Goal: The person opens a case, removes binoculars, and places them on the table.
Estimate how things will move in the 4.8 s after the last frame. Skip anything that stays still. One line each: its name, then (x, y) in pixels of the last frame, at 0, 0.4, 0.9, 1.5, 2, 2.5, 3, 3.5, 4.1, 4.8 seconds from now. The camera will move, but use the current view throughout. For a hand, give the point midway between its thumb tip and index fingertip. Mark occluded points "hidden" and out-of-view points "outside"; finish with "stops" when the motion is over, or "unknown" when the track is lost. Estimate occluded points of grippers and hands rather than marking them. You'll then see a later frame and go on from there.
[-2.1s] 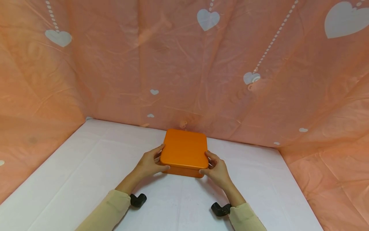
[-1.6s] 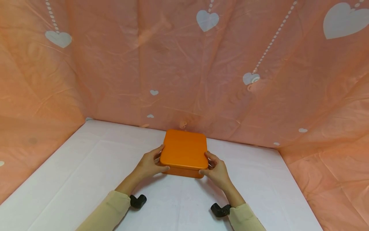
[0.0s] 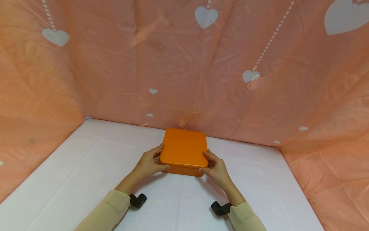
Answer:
orange square case lid: (184, 148) (184, 148) (184, 148) (184, 147) (184, 148) (184, 148) (184, 147) (185, 147) (184, 142) (183, 138)
right hand: (200, 161) (199, 161) (199, 162) (199, 161) (199, 160) (200, 159) (200, 159) (200, 157) (200, 154) (200, 150)

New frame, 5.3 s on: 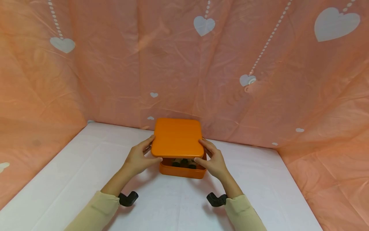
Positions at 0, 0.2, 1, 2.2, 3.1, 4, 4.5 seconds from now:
orange square case lid: (178, 137) (176, 137) (162, 137) (142, 143) (129, 151) (127, 160) (126, 162)
left hand: (156, 147) (154, 147) (141, 148) (118, 155) (106, 163) (104, 170) (104, 172)
right hand: (195, 149) (193, 149) (180, 149) (160, 154) (148, 164) (144, 171) (143, 172)

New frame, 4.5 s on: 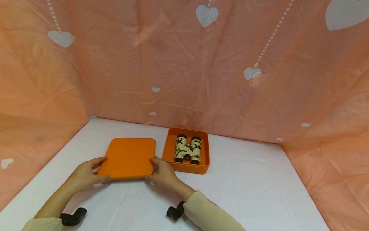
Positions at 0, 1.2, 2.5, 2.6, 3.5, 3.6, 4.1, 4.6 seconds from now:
left hand: (106, 168) (106, 172) (130, 154) (134, 153) (161, 151) (162, 151) (167, 152) (167, 152)
right hand: (146, 168) (146, 173) (157, 171) (163, 168) (182, 151) stops

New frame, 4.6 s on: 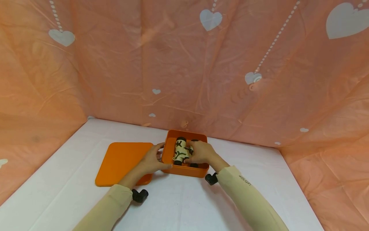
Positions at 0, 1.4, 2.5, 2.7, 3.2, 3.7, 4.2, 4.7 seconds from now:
camouflage binoculars: (187, 152) (186, 152) (192, 145) (195, 142) (204, 140) (215, 143) (223, 147) (227, 151)
right hand: (182, 153) (183, 155) (189, 146) (192, 144) (201, 142) (212, 145) (219, 148) (225, 152)

